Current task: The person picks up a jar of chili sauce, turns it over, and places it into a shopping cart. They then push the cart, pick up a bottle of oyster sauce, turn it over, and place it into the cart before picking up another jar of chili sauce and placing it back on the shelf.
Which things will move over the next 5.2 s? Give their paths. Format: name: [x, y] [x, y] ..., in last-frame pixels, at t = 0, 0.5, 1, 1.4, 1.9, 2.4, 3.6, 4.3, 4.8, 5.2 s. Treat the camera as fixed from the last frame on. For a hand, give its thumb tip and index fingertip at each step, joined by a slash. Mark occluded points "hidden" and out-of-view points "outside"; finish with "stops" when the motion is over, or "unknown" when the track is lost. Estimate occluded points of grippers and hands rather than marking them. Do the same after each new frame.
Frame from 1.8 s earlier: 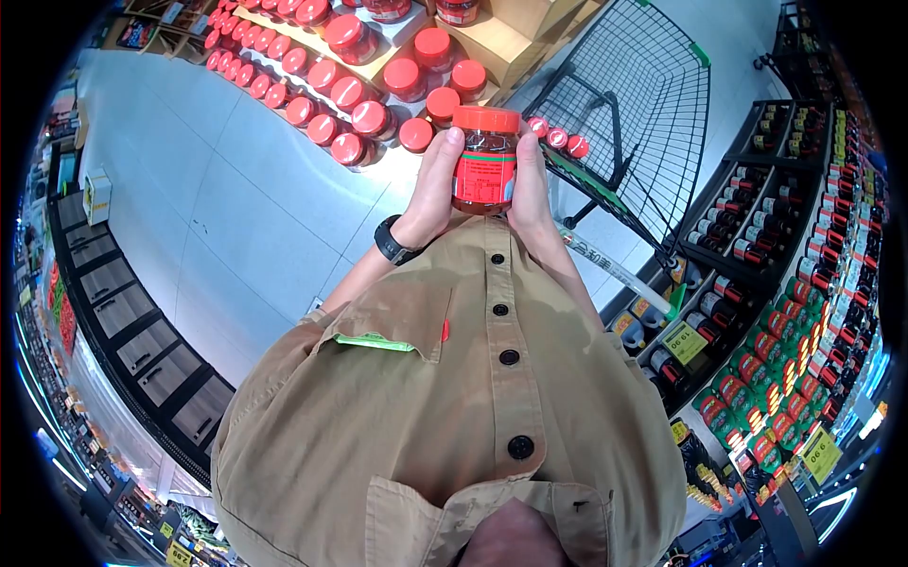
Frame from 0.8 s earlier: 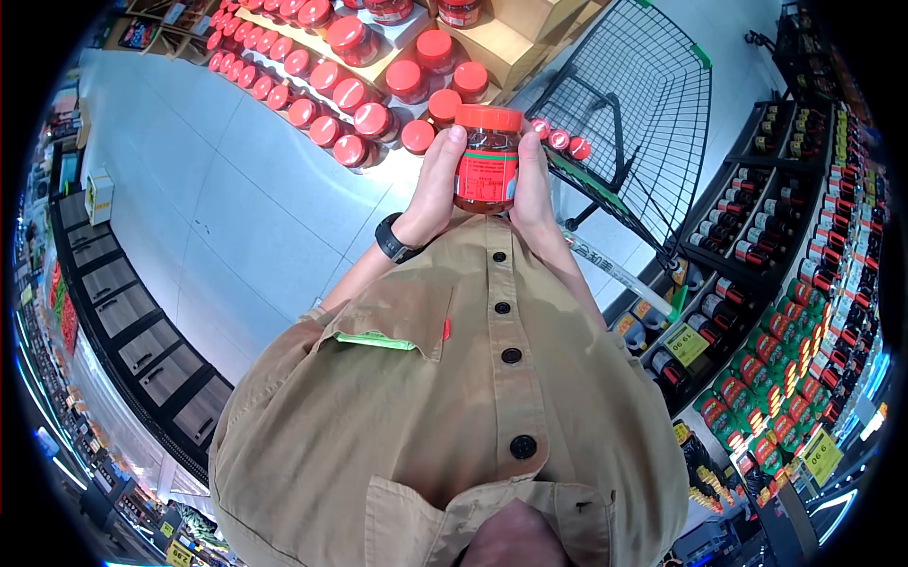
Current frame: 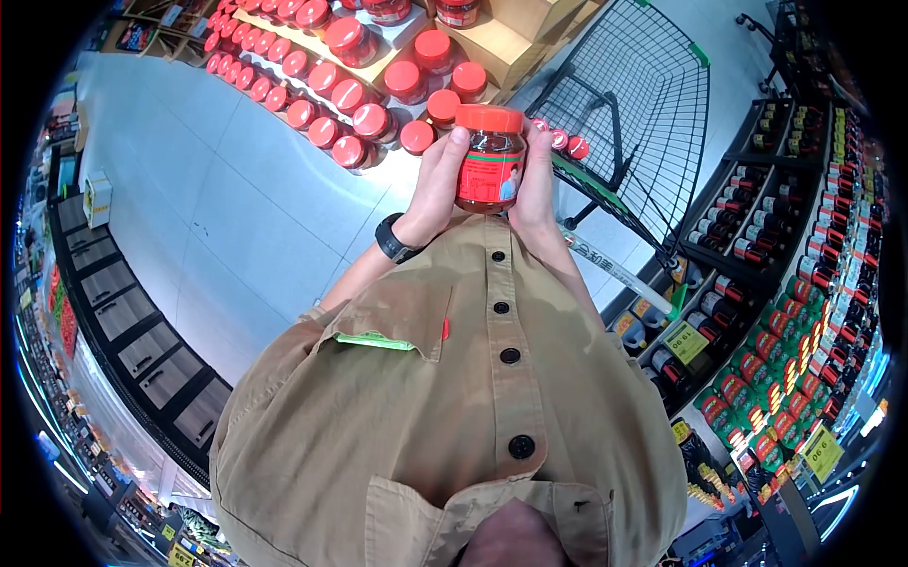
red-lidded chili sauce jar: [490, 159] [490, 158] [482, 154] [469, 153] [394, 158] [384, 156] [615, 146] [599, 154] [611, 156] [611, 156]
black wire shopping cart with green trim: [626, 137] [626, 137] [626, 137] [626, 137] [626, 137] [626, 137] [626, 137] [626, 137] [623, 123] [662, 95]
left hand: [457, 128]/[488, 133] [501, 168]/[483, 129] [507, 184]/[467, 126] [486, 192]/[458, 128] [401, 190]/[394, 124] [392, 194]/[396, 125] [607, 167]/[610, 146] [595, 189]/[586, 184] [595, 196]/[589, 177] [549, 213]/[550, 169]
right hand: [552, 133]/[505, 113] [562, 136]/[511, 114] [565, 139]/[507, 107] [536, 138]/[496, 109] [451, 131]/[421, 110] [402, 153]/[421, 115] [608, 158]/[622, 146] [586, 163]/[609, 154] [594, 179]/[600, 184] [630, 218]/[633, 210]

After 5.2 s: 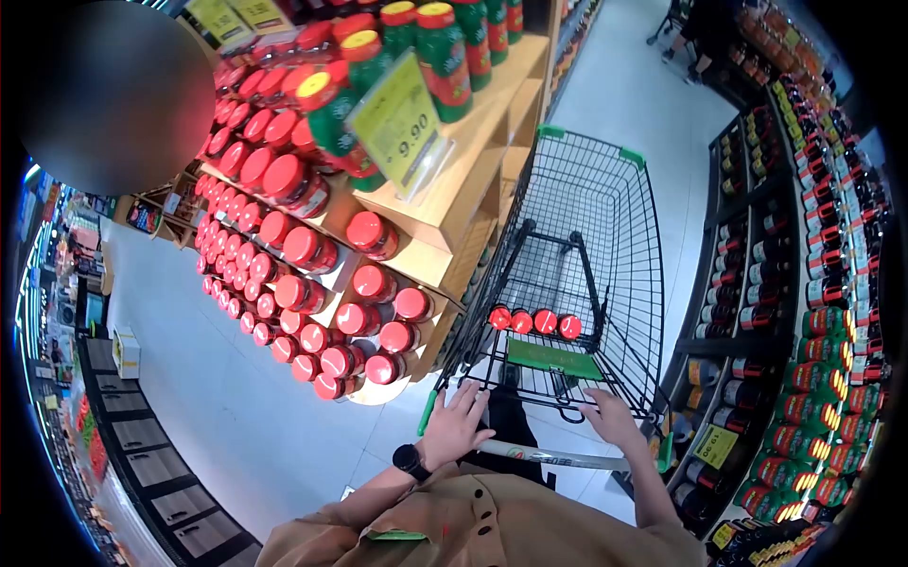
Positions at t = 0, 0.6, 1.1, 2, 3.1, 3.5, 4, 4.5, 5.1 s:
black wire shopping cart with green trim: [565, 283] [562, 312] [584, 287] [637, 187] [623, 119] [614, 100] [612, 82] [620, 68] [627, 63]
left hand: [491, 433]/[484, 393] [494, 432]/[479, 409] [512, 388]/[496, 373] [574, 262]/[556, 259] [581, 178]/[566, 182] [584, 156]/[568, 161] [586, 135]/[571, 139] [593, 115]/[579, 116] [603, 99]/[589, 104]
right hand: [580, 406]/[587, 392] [583, 407]/[593, 400] [593, 372]/[609, 369] [636, 265]/[647, 262] [637, 192]/[648, 191] [637, 177]/[647, 177] [636, 155]/[647, 155] [640, 135]/[646, 134] [644, 123]/[650, 121]

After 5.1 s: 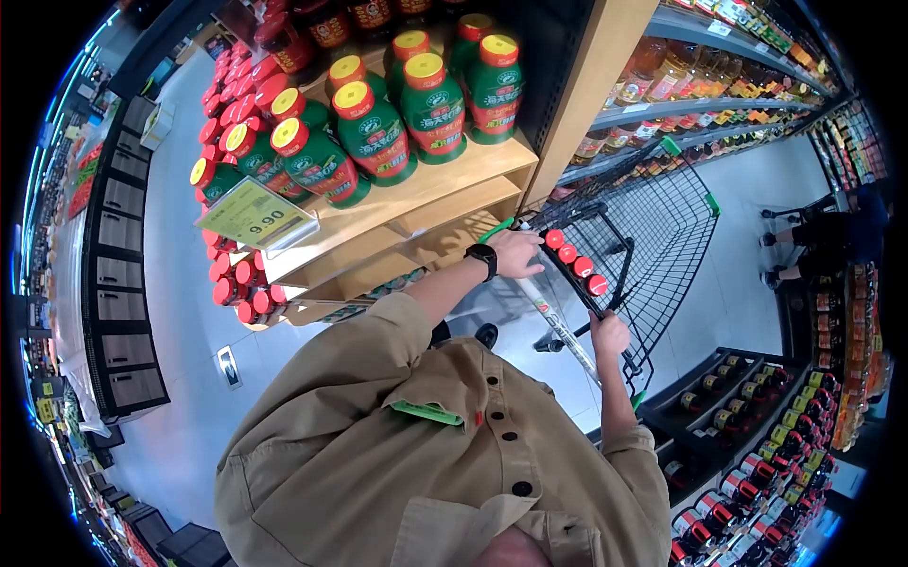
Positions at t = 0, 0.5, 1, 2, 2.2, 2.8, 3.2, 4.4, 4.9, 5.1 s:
black wire shopping cart with green trim: [621, 252] [622, 239] [624, 237] [645, 218] [648, 205] [639, 165] stops
green oyster sauce bottle: [494, 92] [494, 92] [494, 92] [494, 92] [494, 92] [495, 83] [508, 105] [564, 188] [592, 223] [599, 224]
left hand: [539, 269]/[527, 258] [546, 266]/[535, 254] [546, 265]/[536, 254] [561, 232]/[558, 218] [529, 172]/[519, 144] [513, 109]/[477, 62] [513, 131]/[478, 88] [566, 226]/[552, 161] [597, 230]/[589, 185] [601, 234]/[593, 186]
right hand: [592, 314]/[603, 317] [599, 311]/[610, 315] [599, 310]/[609, 318] [612, 322]/[625, 311] [612, 272]/[621, 250] [475, 60]/[496, 32] [485, 97]/[517, 49] [547, 180]/[589, 111] [615, 225]/[602, 194] [625, 234]/[606, 195]

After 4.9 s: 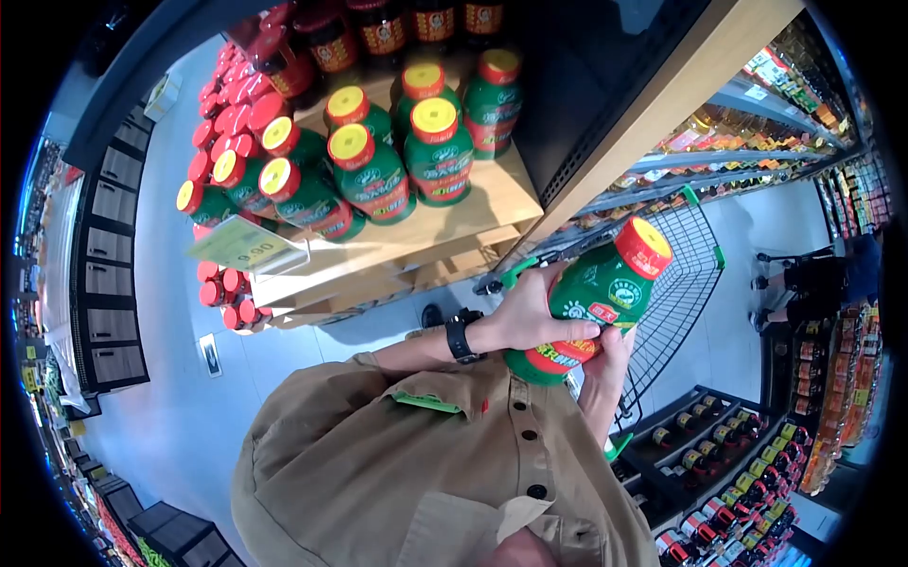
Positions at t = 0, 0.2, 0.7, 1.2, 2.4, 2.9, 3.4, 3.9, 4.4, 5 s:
green oyster sauce bottle: [589, 305] [595, 305] [548, 271] [531, 270] [525, 252] [526, 253] [532, 256] [535, 255] [516, 248] [518, 253]
left hand: [593, 335]/[594, 276] [596, 337]/[598, 276] [563, 282]/[565, 253] [531, 251]/[537, 239] [501, 218]/[534, 223] [487, 223]/[529, 227] [495, 237]/[534, 256] [502, 248]/[534, 223] [543, 265]/[527, 214] [495, 239]/[544, 218]
right hand: [612, 332]/[605, 282] [620, 339]/[609, 281] [568, 303]/[564, 254] [587, 279]/[551, 253] [579, 312]/[506, 287] [579, 329]/[497, 288] [597, 308]/[494, 293] [561, 334]/[509, 279] [494, 324]/[533, 265] [527, 330]/[519, 268]

